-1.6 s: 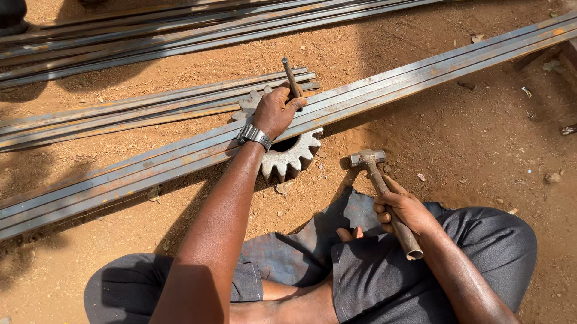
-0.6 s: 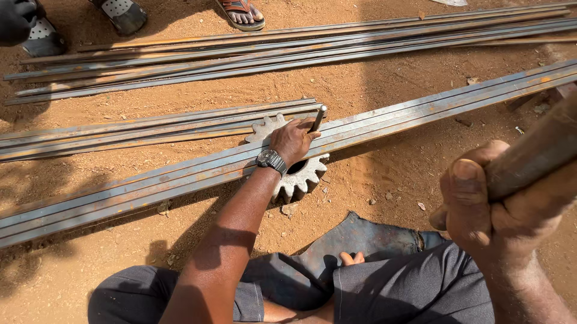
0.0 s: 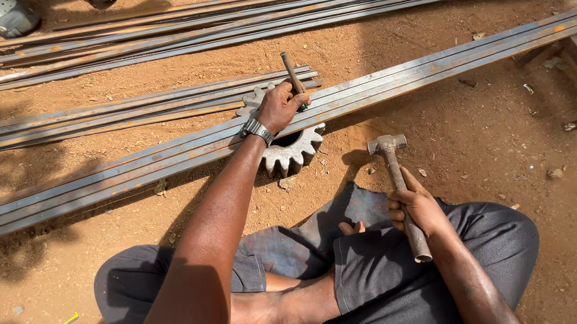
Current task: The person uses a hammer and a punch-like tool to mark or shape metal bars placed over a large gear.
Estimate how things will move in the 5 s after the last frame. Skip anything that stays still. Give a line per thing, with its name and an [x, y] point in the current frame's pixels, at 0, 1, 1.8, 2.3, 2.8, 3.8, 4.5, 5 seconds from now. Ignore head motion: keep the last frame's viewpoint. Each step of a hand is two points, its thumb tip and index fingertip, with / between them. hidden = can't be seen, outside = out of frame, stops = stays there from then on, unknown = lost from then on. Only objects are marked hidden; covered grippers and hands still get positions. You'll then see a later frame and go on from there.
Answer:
metal hammer with pipe handle: [398, 182] [387, 190] [393, 58] [394, 188] [391, 186] [396, 141] [408, 151] [394, 162]
slim steel punch: [293, 77] [299, 84] [311, 99] [301, 84] [301, 88] [314, 100] [313, 93] [381, 60]
bunch of four long steel bars: [307, 110] [307, 110] [307, 110] [307, 110] [307, 110] [307, 110] [307, 110] [343, 87]
left hand: [306, 94]/[303, 92] [312, 105]/[305, 104] [307, 113]/[310, 99] [311, 104]/[302, 103] [314, 112]/[301, 110] [316, 116]/[311, 107] [315, 109]/[307, 111] [377, 95]/[359, 62]
right hand: [392, 192]/[399, 164] [388, 194]/[383, 175] [388, 143]/[429, 76] [389, 196]/[393, 169] [390, 193]/[385, 169] [386, 192]/[414, 142] [407, 175]/[406, 145] [390, 163]/[388, 166]

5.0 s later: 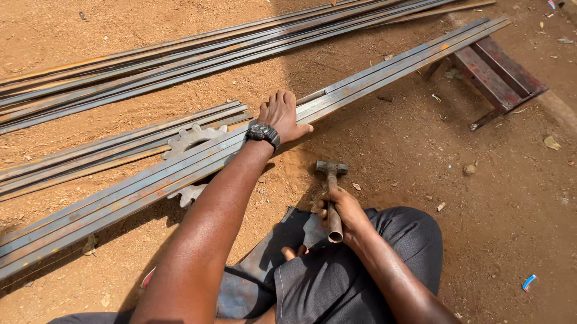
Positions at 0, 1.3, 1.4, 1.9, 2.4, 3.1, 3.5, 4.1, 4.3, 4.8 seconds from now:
metal hammer with pipe handle: [333, 191] [328, 204] [327, 204] [322, 206] [319, 216] stops
slim steel punch: [307, 98] [198, 150] [175, 165] [121, 187] [122, 185] [126, 182] [128, 182] [128, 185] [128, 186] [133, 187]
bunch of four long steel bars: [270, 129] [201, 165] [188, 173] [149, 199] [157, 195] [150, 193] [136, 204] [138, 207] [138, 207] [142, 200]
left hand: [309, 129]/[288, 101] [221, 188]/[191, 155] [201, 200]/[172, 166] [144, 199]/[117, 194] [139, 193]/[113, 193] [132, 189]/[112, 190] [135, 186]/[115, 191] stops
right hand: [329, 193]/[328, 195] [318, 216]/[324, 203] [319, 215]/[323, 206] [309, 222]/[327, 209] [251, 157]/[255, 133] [217, 138]/[236, 133] [210, 141]/[219, 132] [203, 181]/[211, 165] [202, 177]/[210, 154] [190, 154]/[190, 146]

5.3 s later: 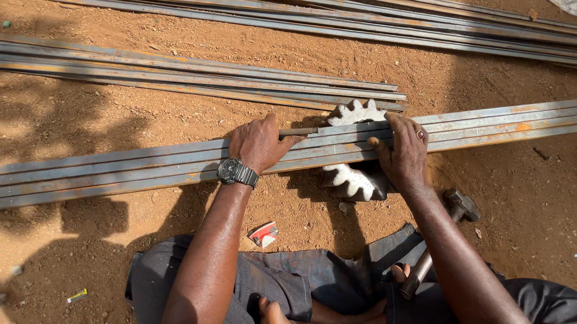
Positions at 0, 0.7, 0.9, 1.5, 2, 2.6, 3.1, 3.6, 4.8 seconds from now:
metal hammer with pipe handle: [439, 238] [435, 228] [468, 231] [418, 241] [410, 245] [406, 245] [406, 244] [405, 237] [410, 238]
slim steel punch: [292, 132] [295, 132] [296, 131] [265, 98] [287, 104] [300, 107] [300, 105] [310, 107] [312, 108]
bunch of four long steel bars: [293, 151] [314, 158] [312, 156] [306, 153] stops
left hand: [303, 140]/[274, 131] [295, 141]/[268, 137] [292, 144]/[268, 137] [286, 115]/[283, 112] [314, 121]/[306, 116] [319, 123]/[315, 117] [320, 124]/[315, 117] [325, 127]/[315, 120] [331, 128]/[326, 121]
right hand: [376, 137]/[392, 117] [426, 219]/[435, 219] [464, 209]/[454, 212] [404, 254]/[407, 243] [396, 255]/[400, 242] [393, 256]/[397, 253] [392, 255]/[396, 248] [391, 248]/[409, 231] [397, 246]/[419, 213]

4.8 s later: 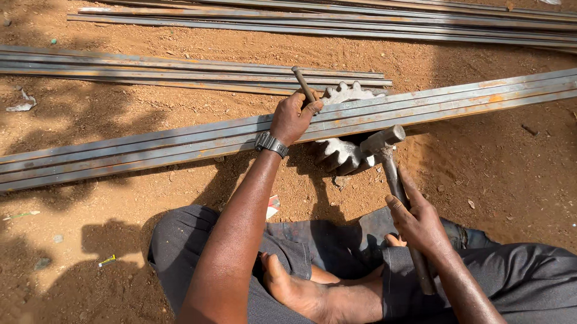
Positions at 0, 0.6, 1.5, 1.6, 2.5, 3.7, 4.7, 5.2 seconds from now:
metal hammer with pipe handle: [398, 191] [395, 190] [468, 99] [512, 62] [397, 188] [568, 169] [397, 191] [397, 191]
slim steel punch: [305, 88] [307, 91] [315, 97] [317, 97] [312, 95] [321, 108] [297, 129] [290, 127]
left hand: [322, 103]/[318, 100] [322, 107]/[317, 106] [324, 112]/[310, 114] [324, 111]/[313, 106] [326, 113]/[320, 110] [327, 120]/[320, 111] [284, 137]/[284, 131] [282, 142]/[279, 132]
right hand: [387, 199]/[405, 172] [388, 201]/[402, 171] [433, 152]/[480, 97] [438, 115]/[519, 40] [390, 197]/[406, 167] [483, 182]/outside [386, 200]/[402, 171] [387, 202]/[406, 172]

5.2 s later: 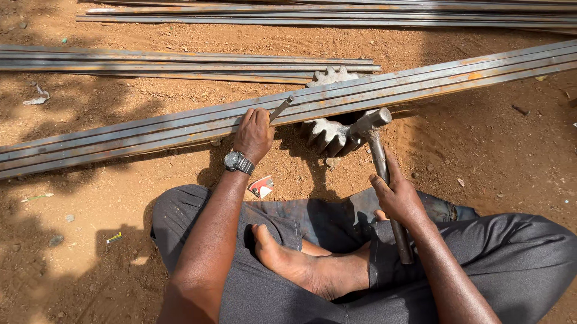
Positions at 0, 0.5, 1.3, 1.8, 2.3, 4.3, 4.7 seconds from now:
metal hammer with pipe handle: [381, 169] [390, 171] [388, 176] [388, 175] [538, 87] hidden [414, 170]
slim steel punch: [278, 112] [280, 73] [295, 81] [300, 84] [319, 99] [260, 97] [177, 99]
bunch of four long steel bars: [288, 108] [296, 104] [296, 104] [296, 104] [296, 104] [213, 124] [197, 116]
left hand: [271, 127]/[268, 117] [298, 86]/[296, 87] [308, 96]/[305, 83] [313, 100]/[305, 93] [312, 110]/[314, 100] [237, 131]/[241, 106] [183, 129]/[184, 106]
right hand: [371, 180]/[390, 151] [377, 175]/[393, 153] [375, 174]/[393, 150] [376, 178]/[392, 155] [439, 93]/[504, 23] unknown

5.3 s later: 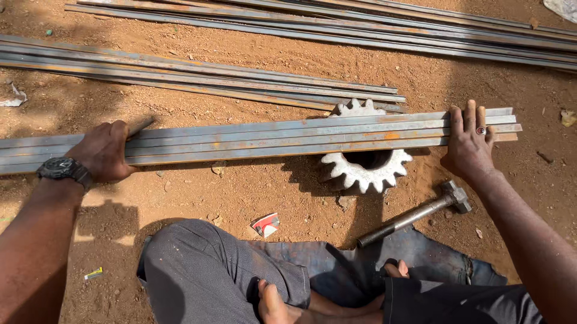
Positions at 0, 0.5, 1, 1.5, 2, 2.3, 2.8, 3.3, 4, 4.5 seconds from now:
slim steel punch: [135, 129] [144, 128] [259, 100] [263, 102] [262, 101] [261, 102] [261, 107] [259, 104] [261, 105] [261, 112]
bunch of four long steel bars: [252, 141] [274, 147] [278, 139] [285, 140] [287, 140] [286, 141] [282, 149] [280, 142] [276, 145] [278, 151]
left hand: [132, 173]/[121, 139] [160, 178]/[149, 120] [281, 126]/[247, 113] [281, 125]/[250, 116] [281, 121]/[249, 115] [279, 122]/[248, 121] stops
right hand: [449, 157]/[453, 111] [439, 174]/[453, 118] [507, 106]/[504, 123] [497, 118]/[523, 117] [504, 114]/[503, 121] [523, 112]/[518, 118] [523, 117]/[515, 127] [506, 110]/[504, 118] [501, 116]/[491, 125] [497, 121]/[496, 134]

